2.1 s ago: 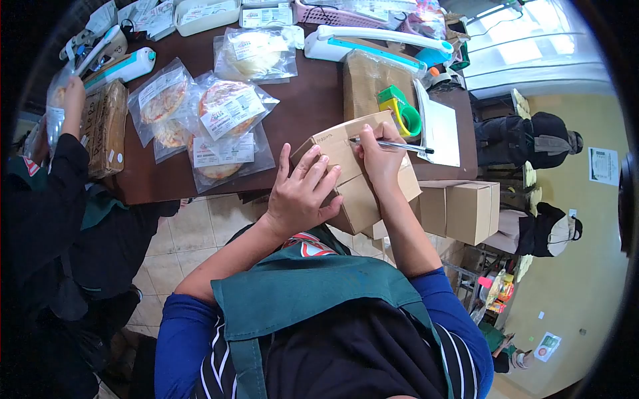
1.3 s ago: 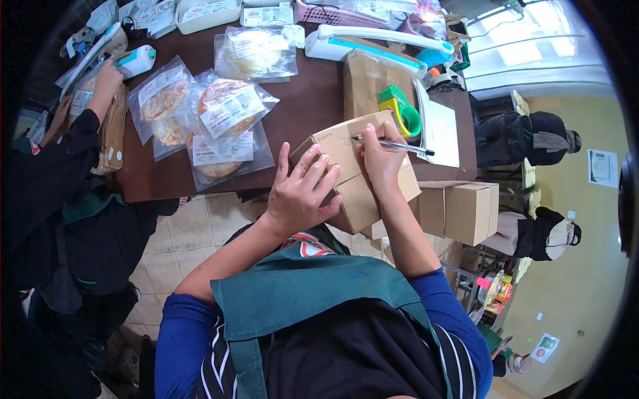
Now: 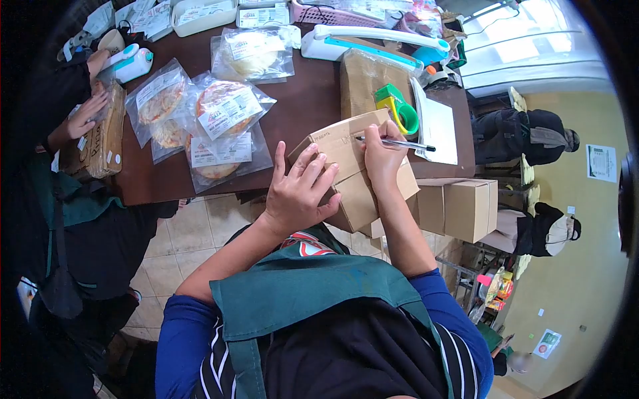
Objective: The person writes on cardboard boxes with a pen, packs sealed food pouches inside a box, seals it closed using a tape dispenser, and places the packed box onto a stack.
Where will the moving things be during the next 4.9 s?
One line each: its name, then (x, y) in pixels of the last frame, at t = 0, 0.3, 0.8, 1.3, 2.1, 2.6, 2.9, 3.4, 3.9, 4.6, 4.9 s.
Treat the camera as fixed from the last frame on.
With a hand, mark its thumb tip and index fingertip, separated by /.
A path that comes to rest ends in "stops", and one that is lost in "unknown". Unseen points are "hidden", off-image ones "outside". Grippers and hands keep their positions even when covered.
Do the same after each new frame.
right hand: (370, 123)/(378, 143) (373, 123)/(381, 144) (371, 123)/(380, 142) (374, 124)/(383, 143) (372, 123)/(380, 142) (370, 123)/(378, 144) (366, 123)/(374, 143) (356, 126)/(367, 145) (360, 126)/(369, 146) stops

